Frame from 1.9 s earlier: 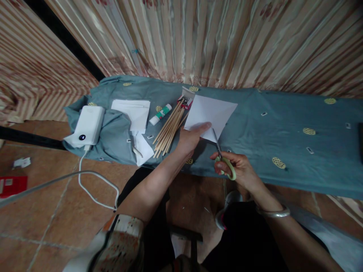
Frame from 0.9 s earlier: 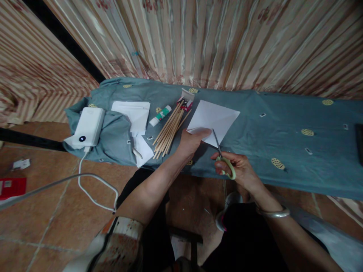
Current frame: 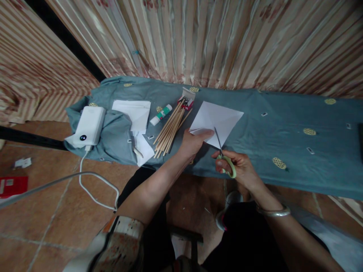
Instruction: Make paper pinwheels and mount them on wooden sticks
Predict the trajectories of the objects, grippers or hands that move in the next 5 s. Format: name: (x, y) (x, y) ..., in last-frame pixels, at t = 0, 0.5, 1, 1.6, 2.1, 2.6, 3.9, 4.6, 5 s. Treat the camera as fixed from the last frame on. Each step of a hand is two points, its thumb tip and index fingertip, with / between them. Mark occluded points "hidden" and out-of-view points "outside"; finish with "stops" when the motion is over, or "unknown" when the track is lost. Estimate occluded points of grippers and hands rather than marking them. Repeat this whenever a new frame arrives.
white paper square with diagonal creases: (216, 123) (215, 122) (205, 114) (226, 133) (228, 138) (228, 130) (215, 119) (213, 117) (216, 120)
green-handled scissors: (222, 156) (222, 155) (226, 156) (266, 140) (260, 139) (258, 138) (231, 158) stops
left hand: (214, 131)/(210, 129) (214, 131)/(209, 129) (207, 122)/(200, 113) (217, 138)/(215, 136) (223, 138)/(219, 143) (228, 134)/(224, 137) (207, 121)/(208, 123) (207, 121)/(206, 122) (209, 123)/(209, 126)
right hand: (214, 162)/(214, 160) (214, 161)/(214, 160) (218, 165)/(217, 162) (258, 139)/(248, 136) (241, 143)/(246, 138) (239, 140)/(244, 137) (224, 161)/(220, 163) (221, 166)/(219, 162) (222, 166)/(219, 161)

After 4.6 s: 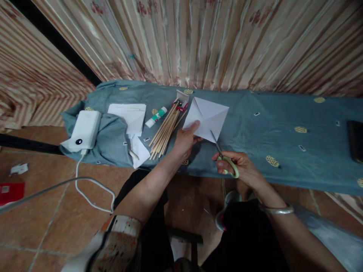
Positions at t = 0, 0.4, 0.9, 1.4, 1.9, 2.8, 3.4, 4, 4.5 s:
white paper square with diagonal creases: (206, 119) (209, 121) (210, 122) (211, 124) (211, 124) (207, 122) (204, 120) (218, 140) (219, 141)
green-handled scissors: (222, 157) (222, 157) (222, 156) (222, 155) (222, 155) (221, 157) (236, 157) (260, 139) (252, 141)
left hand: (200, 122)/(200, 123) (202, 124)/(202, 127) (206, 125)/(203, 128) (206, 126)/(204, 129) (207, 126)/(205, 130) (201, 124)/(201, 126) (197, 122)/(196, 122) (212, 139)/(211, 141) (215, 134)/(215, 139)
right hand: (214, 166)/(213, 162) (214, 165)/(213, 161) (214, 163)/(213, 161) (214, 161)/(214, 160) (214, 160)/(213, 160) (214, 163)/(213, 164) (233, 162)/(227, 164) (245, 140)/(244, 138) (233, 148)/(236, 142)

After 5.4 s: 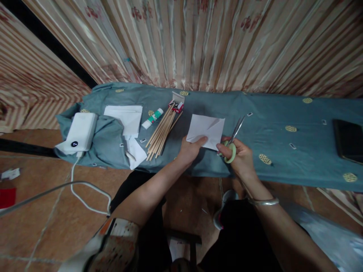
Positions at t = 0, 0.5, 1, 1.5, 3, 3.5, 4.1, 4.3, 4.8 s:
white paper square with diagonal creases: (206, 131) (198, 120) (202, 123) (202, 124) (205, 127) stops
green-handled scissors: (232, 141) (217, 159) (216, 158) stops
left hand: (209, 137)/(206, 135) (200, 127)/(194, 127) (203, 130)/(198, 131) (203, 131)/(198, 131) (204, 135)/(201, 133) stops
right hand: (217, 145)/(220, 142) (213, 162)/(210, 164) (212, 163)/(210, 165) (212, 164)/(209, 165) (211, 165)/(211, 164) stops

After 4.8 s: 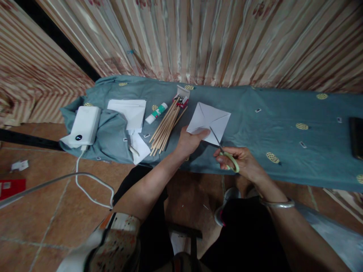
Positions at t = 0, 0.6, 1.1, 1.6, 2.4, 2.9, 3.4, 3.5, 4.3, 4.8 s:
white paper square with diagonal creases: (209, 122) (207, 120) (210, 127) (213, 136) (209, 135) stops
green-handled scissors: (223, 153) (225, 156) (253, 154) (256, 146) (243, 141) (240, 138) stops
green and white glue stick: (157, 113) (157, 113) (157, 113) (157, 113) (157, 112) (191, 114) (226, 133) (230, 130) (227, 130) (232, 127)
white glue stick cap: (149, 119) (149, 119) (149, 119) (149, 119) (150, 119) (178, 125) (207, 139) (204, 138) (187, 132) (186, 132)
left hand: (209, 131)/(206, 129) (207, 127)/(204, 126) (208, 134)/(204, 129) (208, 139)/(206, 125) (152, 121)/(153, 113) (184, 122)/(185, 121) (205, 136)/(208, 137) (199, 133)/(201, 132) (189, 138)/(191, 125) (213, 160)/(215, 141)
right hand: (215, 163)/(216, 160) (217, 166)/(218, 162) (243, 155)/(250, 150) (249, 151)/(259, 143) (245, 145)/(250, 139) (230, 138)/(231, 135) (220, 132)/(220, 132) (228, 127)/(225, 129) (227, 126)/(225, 130) (223, 125)/(225, 125)

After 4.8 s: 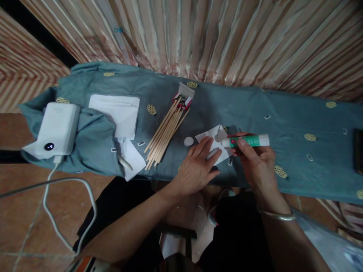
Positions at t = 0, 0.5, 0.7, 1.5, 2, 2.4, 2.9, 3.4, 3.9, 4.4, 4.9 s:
green and white glue stick: (246, 141) (236, 144) (234, 143) (229, 141) (228, 141) (227, 142) (228, 143) (229, 144) (231, 143) (231, 141) (230, 140)
right hand: (237, 139)/(236, 138) (223, 144)/(227, 138) (222, 144)/(225, 139) (217, 144)/(220, 138) (217, 145)/(218, 139) (216, 145)/(218, 141) (217, 147)/(219, 142) (218, 148)/(220, 142) (219, 146)/(221, 142) (219, 144)/(221, 140) (218, 143)/(220, 139)

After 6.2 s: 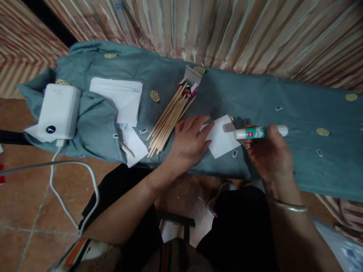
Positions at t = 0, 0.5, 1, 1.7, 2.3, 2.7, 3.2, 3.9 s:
green and white glue stick: (260, 133) (256, 138) (250, 141) (246, 144) (235, 143) (206, 117) (202, 121) (197, 121)
white glue stick cap: hidden (206, 130) (219, 138) (222, 142) (215, 143) (191, 122) (188, 125) (183, 128)
left hand: (209, 142)/(213, 128) (206, 136)/(207, 125) (222, 146)/(222, 133) (221, 149)/(226, 137) (217, 150)/(222, 140) (199, 127)/(200, 120) (206, 146)/(213, 140) (213, 148)/(212, 146)
right hand: (269, 123)/(259, 130) (260, 136)/(260, 137) (255, 141)/(252, 137) (250, 143)/(248, 141) (236, 140)/(234, 142) (233, 138)/(233, 132) (237, 153)/(228, 140) (238, 149)/(232, 136)

